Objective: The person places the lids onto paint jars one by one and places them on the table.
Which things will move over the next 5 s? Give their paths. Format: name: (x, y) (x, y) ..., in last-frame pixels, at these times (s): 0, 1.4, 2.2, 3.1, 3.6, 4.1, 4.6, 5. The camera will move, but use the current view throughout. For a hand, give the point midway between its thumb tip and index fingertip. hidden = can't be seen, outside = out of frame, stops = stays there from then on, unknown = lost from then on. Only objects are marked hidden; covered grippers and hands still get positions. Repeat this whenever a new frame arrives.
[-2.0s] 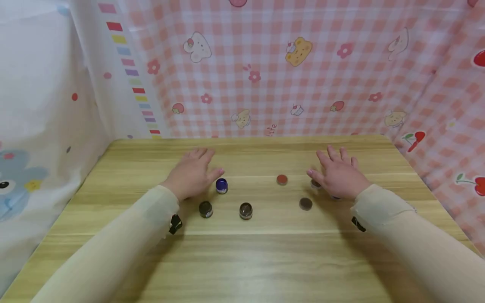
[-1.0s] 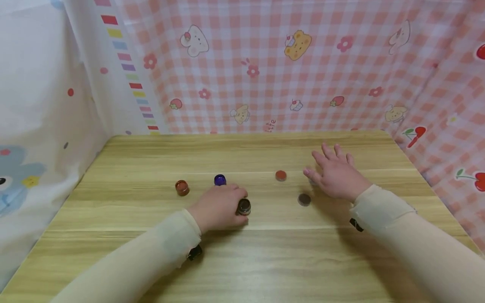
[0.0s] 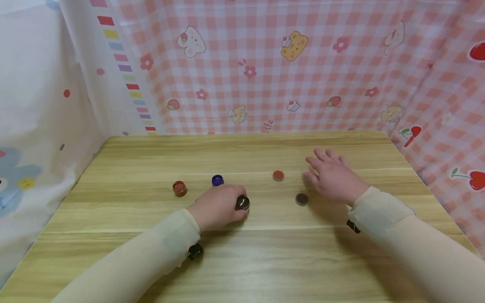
round dark brown lid: (302, 199) (298, 196) (270, 191) (258, 198) stops
left hand: (244, 207) (246, 205) (252, 204) stops
right hand: (301, 166) (293, 197) (265, 194) (255, 198) stops

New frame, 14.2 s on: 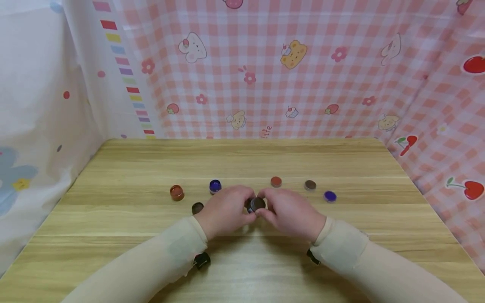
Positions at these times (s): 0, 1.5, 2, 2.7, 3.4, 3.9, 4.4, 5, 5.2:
small dark brown paint jar: (250, 205) (249, 193) stops
round dark brown lid: (258, 204) (250, 187) stops
left hand: (254, 208) (249, 191) (247, 191) (237, 168) (221, 176) (211, 200) (203, 210) stops
right hand: (254, 205) (292, 184) (295, 185) (302, 179) (311, 175) (312, 175) (313, 176) (311, 177) (309, 179)

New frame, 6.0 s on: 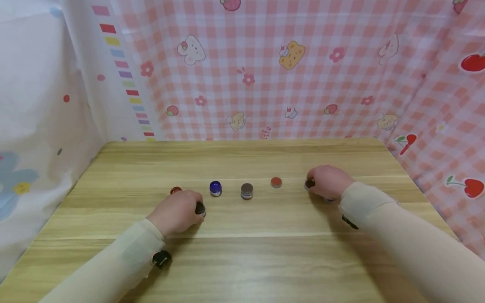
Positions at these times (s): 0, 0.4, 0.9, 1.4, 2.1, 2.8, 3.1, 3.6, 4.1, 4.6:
small dark brown paint jar: (200, 209) (200, 209) (200, 209) (200, 209) (206, 205) (218, 203) (222, 203) (233, 203) (240, 203) (241, 203)
round brown lid: (310, 184) (310, 184) (309, 185) (309, 180) (301, 176) (283, 179) (278, 182) (267, 189) (253, 196) (250, 200)
left hand: (203, 213) (203, 213) (203, 213) (202, 213) (211, 204) (223, 204) (226, 204) (235, 206) (242, 207) (244, 208)
right hand: (304, 185) (305, 185) (305, 186) (303, 181) (294, 177) (278, 182) (274, 185) (262, 192) (251, 197) (248, 200)

